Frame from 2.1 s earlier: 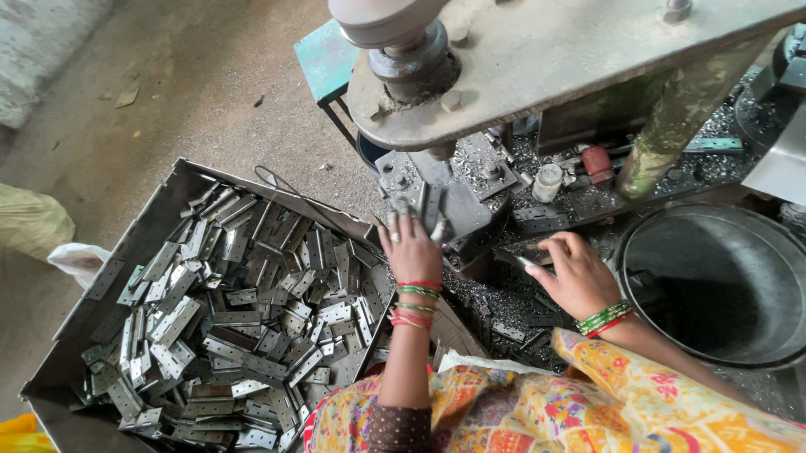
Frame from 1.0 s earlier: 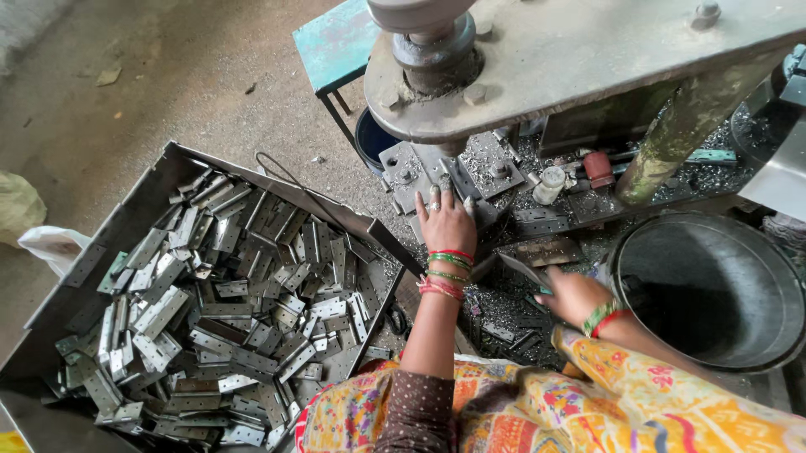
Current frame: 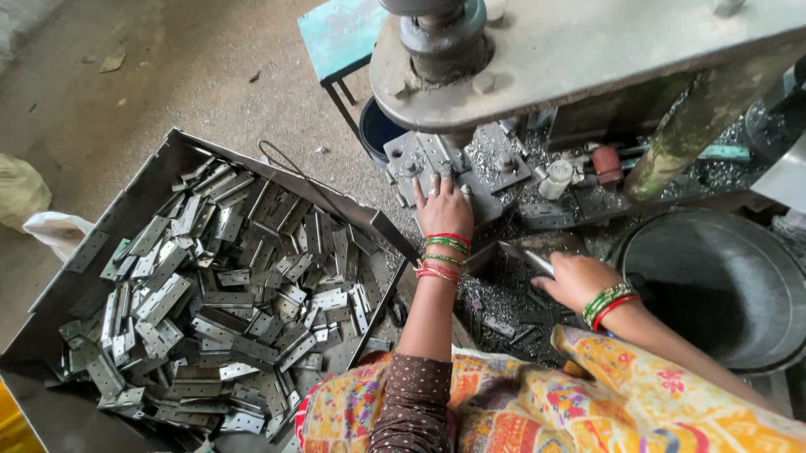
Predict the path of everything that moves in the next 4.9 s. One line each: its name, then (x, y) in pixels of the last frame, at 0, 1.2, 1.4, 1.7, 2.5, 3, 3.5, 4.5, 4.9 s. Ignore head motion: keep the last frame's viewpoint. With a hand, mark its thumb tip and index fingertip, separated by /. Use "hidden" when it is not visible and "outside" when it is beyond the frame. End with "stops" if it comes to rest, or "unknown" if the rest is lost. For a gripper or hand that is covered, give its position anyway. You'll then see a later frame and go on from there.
steel hinge: hidden (340, 251) (349, 259) (393, 200) (469, 196) (460, 180) (457, 177) (449, 166) (441, 153)
left hand: (465, 192)/(455, 189) (347, 284)/(343, 273) (333, 279)/(327, 264) (378, 233)/(375, 215) (488, 218)/(467, 214) (471, 207)/(462, 201) (480, 203)/(456, 197) (469, 190)/(454, 192) (467, 196)/(454, 195)
right hand: (543, 285)/(564, 277) (542, 277)/(560, 262) (539, 279)/(556, 265) (536, 283)/(553, 268) (538, 285)/(555, 267) (543, 289)/(556, 272) (537, 281)/(554, 268) (540, 285)/(559, 275) (546, 299)/(563, 294)

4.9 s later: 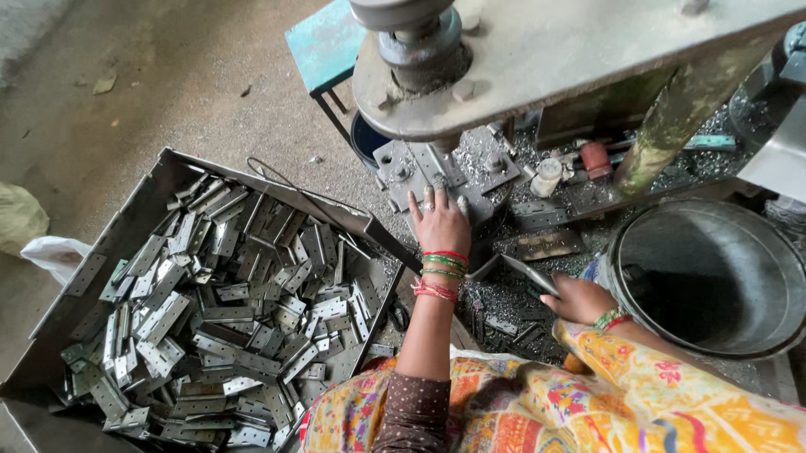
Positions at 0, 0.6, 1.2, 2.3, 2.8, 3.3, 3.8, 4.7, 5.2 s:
steel hinge: (436, 166) (435, 168) (475, 243) (459, 194) (449, 182) (441, 174) (436, 167) stops
steel hinge: hidden hidden hidden hidden hidden hidden hidden (325, 249) (344, 267)
left hand: (462, 207)/(450, 207) (457, 197)/(449, 195) (482, 244)/(475, 242) (476, 211)/(451, 202) (472, 205)/(448, 203) (459, 203)/(443, 194) (459, 208)/(451, 204) (350, 275)/(339, 267) (347, 294)/(326, 273)
right hand: (544, 308)/(561, 303) (542, 300)/(561, 290) (534, 264)/(554, 234) (541, 301)/(553, 276) (535, 299)/(548, 275) (535, 296)/(554, 285) (537, 298)/(557, 286) (542, 293)/(561, 282) (540, 301)/(555, 287)

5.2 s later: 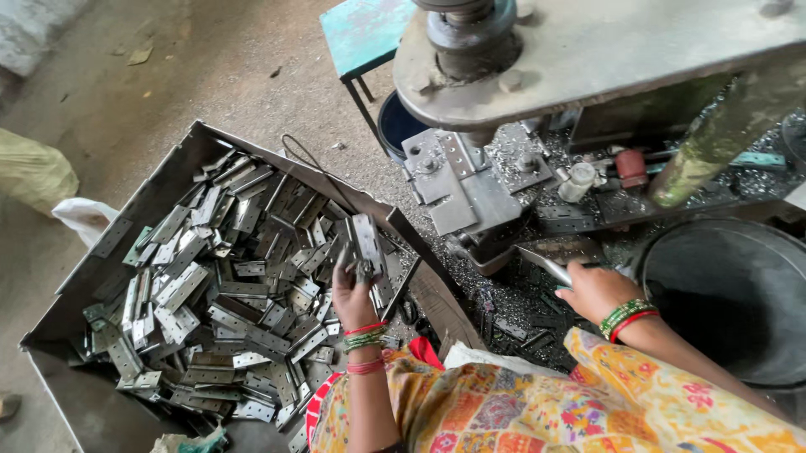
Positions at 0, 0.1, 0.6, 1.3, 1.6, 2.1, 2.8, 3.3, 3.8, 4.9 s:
metal lever handle: (547, 264) (547, 263) (545, 266) (549, 265) (549, 263) (546, 270) (556, 281) (558, 280) (552, 275) (552, 257)
steel hinge: (364, 244) (381, 219) (470, 202) (463, 192) (488, 202) (486, 185) (484, 175) (474, 160) (467, 152) (475, 184)
left hand: (365, 272)/(346, 249) (372, 252)/(354, 227) (457, 227)/(447, 204) (453, 226)/(443, 192) (498, 236)/(473, 213) (505, 207)/(485, 209) (501, 194)/(480, 194) (492, 195)/(477, 190) (485, 183)/(471, 178) (490, 218)/(487, 200)
right hand: (561, 293)/(579, 280) (561, 292)/(580, 280) (558, 293)/(579, 280) (559, 294)/(579, 282) (560, 296)/(579, 281) (561, 300)/(575, 284) (569, 304)/(587, 299) (567, 303)/(587, 296) (565, 301)/(580, 291) (565, 262)/(589, 235)

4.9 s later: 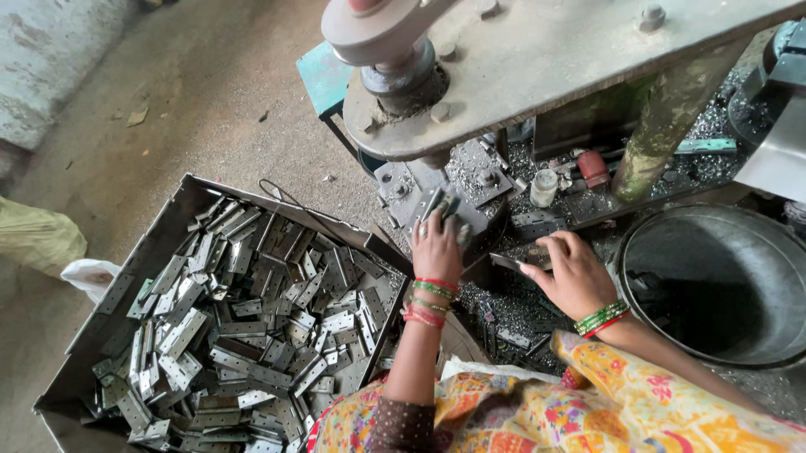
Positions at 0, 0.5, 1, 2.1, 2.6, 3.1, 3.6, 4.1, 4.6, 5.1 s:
metal lever handle: (513, 264) (517, 269) (527, 287) (524, 275) (534, 282) (534, 265) (530, 265) (519, 269) stops
steel hinge: (438, 205) (455, 207) (453, 211) (429, 180) (424, 175) stops
steel hinge: hidden hidden hidden hidden hidden hidden (349, 287) (332, 296) (438, 227) (455, 215)
left hand: (456, 235)/(451, 219) (474, 226)/(456, 219) (465, 234)/(453, 226) (453, 210)/(444, 210) (433, 226)/(429, 215) (352, 270)/(337, 264) (341, 308)/(324, 299) (320, 322)/(312, 307) (421, 267)/(407, 257) (477, 242)/(452, 229)
right hand: (525, 267)/(544, 239) (528, 279)/(543, 252) (544, 313)/(559, 294) (540, 296)/(558, 282) (547, 309)/(567, 299) (550, 290)/(569, 279) (548, 290)/(565, 278) (538, 295)/(554, 282) stops

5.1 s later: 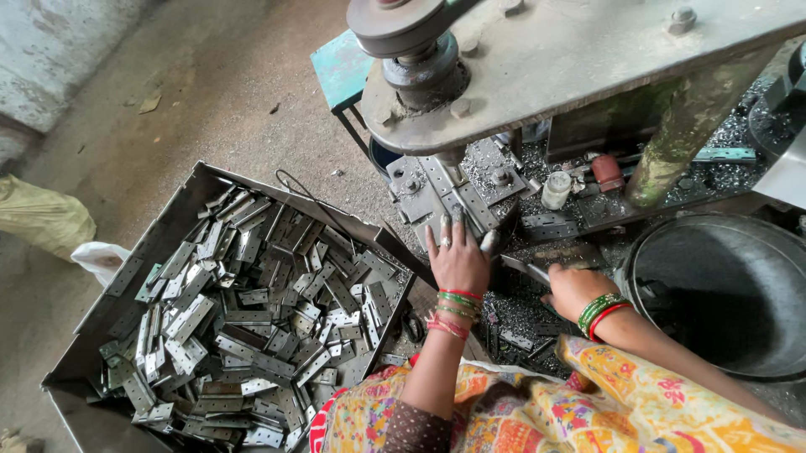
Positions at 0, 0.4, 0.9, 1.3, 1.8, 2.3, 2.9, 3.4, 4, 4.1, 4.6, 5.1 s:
metal lever handle: (528, 269) (539, 281) (533, 277) (531, 265) (535, 269) (539, 286) (529, 268) (531, 270) (543, 283) stops
steel hinge: (469, 210) (462, 193) (458, 186) (447, 176) (444, 174) (444, 177) (455, 218) (448, 223) (468, 198) (470, 201) (461, 190) (449, 177)
left hand: (489, 238)/(465, 223) (479, 223)/(461, 218) (474, 212)/(463, 211) (468, 204)/(458, 206) (464, 207)/(456, 206) (462, 205)/(458, 204) (469, 230)/(461, 231) (473, 247)/(450, 230) (486, 222)/(463, 213) (486, 222)/(465, 212) (474, 223)/(465, 220) (469, 214)/(463, 210)
right hand: (545, 298)/(561, 283) (553, 305)/(568, 296) (549, 301)/(565, 290) (547, 297)/(566, 287) (548, 300)/(567, 288) (549, 306)/(569, 299) (538, 278)/(553, 254) (542, 281)/(553, 255) (559, 312)/(571, 298) (555, 314)/(572, 301) (557, 322)/(571, 312) (555, 311)/(572, 301)

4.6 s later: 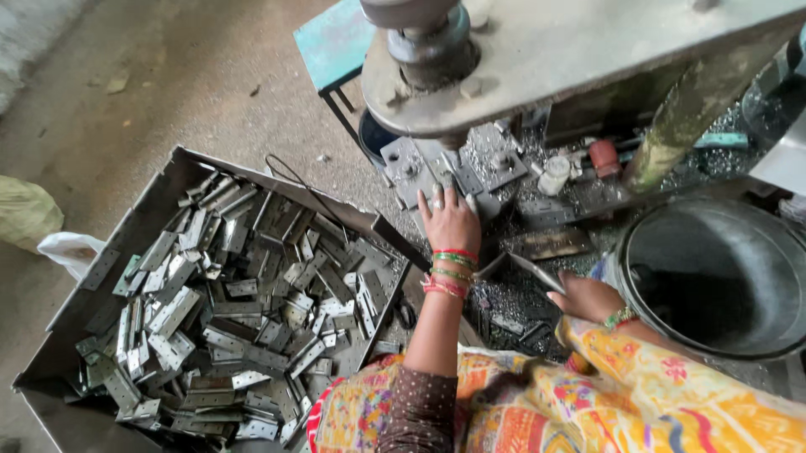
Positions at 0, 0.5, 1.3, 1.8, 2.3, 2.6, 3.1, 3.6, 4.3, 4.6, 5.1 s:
metal lever handle: (538, 272) (538, 271) (545, 258) (538, 255) (540, 256) (540, 256) (533, 256) stops
steel hinge: (456, 176) (443, 163) (439, 154) stops
steel hinge: hidden hidden hidden (331, 275) (333, 269) (338, 265) (332, 273) (426, 202) (474, 210) (464, 183) (465, 183)
left hand: (469, 209)/(460, 206) (464, 200)/(457, 196) (358, 273)/(345, 273) (338, 276)/(336, 278) (345, 274)/(336, 272) (347, 269)/(340, 273) (339, 277)/(322, 269) (421, 226)/(416, 209) (492, 246)/(470, 221) (484, 206)/(461, 200) (488, 208)/(465, 207)
right hand: (552, 305)/(565, 296) (550, 295)/(567, 284) (559, 282)/(579, 274) (548, 279)/(570, 269) (551, 279)/(572, 270) (550, 278)/(572, 268) (545, 282)/(565, 271) (544, 287)/(562, 274) (540, 287)/(560, 269) (548, 288)/(568, 273) (543, 282)/(563, 270)

